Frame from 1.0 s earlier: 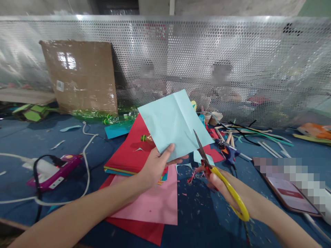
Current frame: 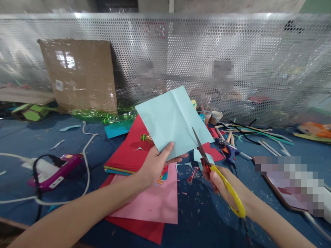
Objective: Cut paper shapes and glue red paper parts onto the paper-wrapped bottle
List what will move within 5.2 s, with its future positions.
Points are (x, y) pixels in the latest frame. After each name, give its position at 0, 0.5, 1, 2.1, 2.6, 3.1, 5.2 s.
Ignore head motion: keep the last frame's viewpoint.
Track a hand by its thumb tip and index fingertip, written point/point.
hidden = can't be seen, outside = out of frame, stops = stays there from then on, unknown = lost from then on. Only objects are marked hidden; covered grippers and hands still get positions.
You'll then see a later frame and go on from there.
light blue paper sheet: (172, 123) (171, 123) (171, 123) (177, 136) (175, 135) (177, 137) (178, 144)
left hand: (175, 142)/(180, 140) (175, 142)/(180, 141) (175, 142)/(179, 140) (180, 148)/(183, 148) (181, 147)/(182, 148) (183, 149)/(185, 151) (176, 143)/(178, 141)
right hand: (207, 169)/(212, 182) (206, 171)/(215, 183) (205, 170)/(215, 183) (212, 173)/(202, 182) (211, 171)/(199, 180) (213, 170)/(200, 179) (212, 178)/(200, 183)

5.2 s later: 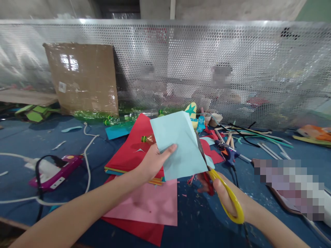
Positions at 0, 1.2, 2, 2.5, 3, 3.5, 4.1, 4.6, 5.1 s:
light blue paper sheet: (178, 145) (179, 144) (179, 145) (183, 151) (184, 153) (184, 153) (184, 153) (184, 155) (174, 175)
scissors with yellow and red handles: (210, 174) (212, 173) (212, 173) (214, 172) (215, 171) (217, 172) (216, 172) (209, 178) (203, 183)
light blue paper strip: hidden hidden hidden (209, 146) (211, 146) (211, 146) (209, 142) (202, 151) (196, 158)
left hand: (176, 145)/(178, 143) (176, 144)/(178, 143) (178, 145)/(179, 143) (181, 151)/(183, 146) (182, 152)/(185, 149) (183, 153)/(185, 148) (184, 154)/(186, 150) (168, 133)/(169, 129) (169, 138)/(171, 139)
right hand: (211, 180)/(200, 185) (216, 180)/(211, 188) (210, 179)/(206, 185) (214, 179)/(203, 182) (215, 179)/(205, 184) (219, 178)/(215, 189) (217, 178)/(217, 190) unknown

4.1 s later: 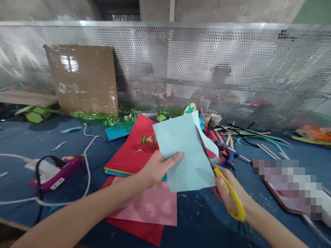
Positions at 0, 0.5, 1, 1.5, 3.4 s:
light blue paper sheet: (183, 154) (184, 156) (173, 175) (173, 175) (173, 190)
scissors with yellow and red handles: (215, 172) (208, 177) (202, 183) (202, 184) (202, 188)
light blue paper strip: (208, 143) (201, 151) (195, 158) (194, 158) (198, 163)
left hand: (184, 154)/(185, 150) (167, 134)/(169, 129) (169, 138)/(171, 139) (169, 139)/(171, 138) (175, 160)/(178, 146)

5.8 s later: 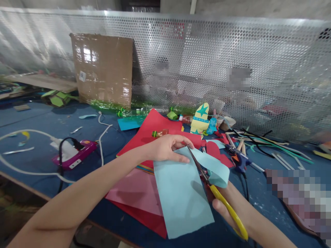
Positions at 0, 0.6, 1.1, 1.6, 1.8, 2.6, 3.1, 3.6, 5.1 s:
light blue paper sheet: (183, 193) (186, 193) (177, 195) (160, 197) (162, 186) stops
scissors with yellow and red handles: (213, 189) (213, 188) (213, 186) (260, 162) (243, 166) (232, 168) (230, 166) (229, 162) (229, 162)
light blue paper strip: (214, 166) (214, 166) (219, 160) (187, 165) (194, 182) (197, 181) (203, 207) stops
left hand: (189, 163)/(193, 150) (191, 163)/(194, 150) (190, 164)/(194, 149) (178, 165)/(182, 161) (178, 161)/(179, 161) (193, 156)/(198, 157) (195, 176)/(200, 179) (212, 227)/(202, 210) (205, 212)/(202, 209)
right hand: (216, 205)/(206, 196) (214, 199)/(198, 192) (218, 203)/(216, 201) (241, 155)/(246, 170) (239, 165)/(246, 176) (229, 169)/(239, 177) (224, 167)/(235, 175) (210, 168)/(209, 161) (236, 142)/(237, 140)

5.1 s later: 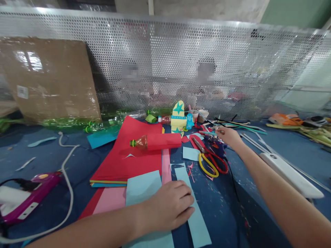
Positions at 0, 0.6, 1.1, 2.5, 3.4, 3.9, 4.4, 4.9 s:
light blue paper strip: (193, 207) (193, 207) (193, 207) (193, 207) (193, 207) (193, 207) (200, 217) (205, 223)
peach-colored pen: hidden hidden hidden hidden (208, 193) (212, 174) (210, 166) (208, 181)
left hand: (195, 211)/(192, 209) (195, 213)/(192, 209) (194, 210)/(193, 208) (193, 208)/(192, 207) (194, 201)/(191, 206) (196, 207)/(185, 190) outside/(199, 210) outside/(208, 226)

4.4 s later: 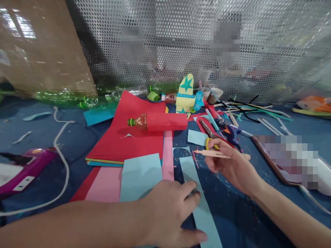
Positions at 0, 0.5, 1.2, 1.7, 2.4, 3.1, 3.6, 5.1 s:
peach-colored pen: (222, 154) (215, 170) (214, 172) (215, 174) (230, 154) (214, 181) (207, 190) (204, 165)
left hand: (207, 242)/(200, 197) outside/(209, 213) (198, 214)/(206, 213) (199, 213)/(206, 208) (202, 221)/(213, 196) (181, 191)/(193, 173) (182, 193)/(194, 177) (192, 176)/(187, 176)
right hand: (217, 146)/(212, 151) (196, 164)/(207, 170) (195, 168)/(204, 173) (194, 168)/(204, 174) (222, 142)/(219, 150) (198, 175)/(213, 179) (192, 182)/(201, 188) (199, 160)/(206, 164)

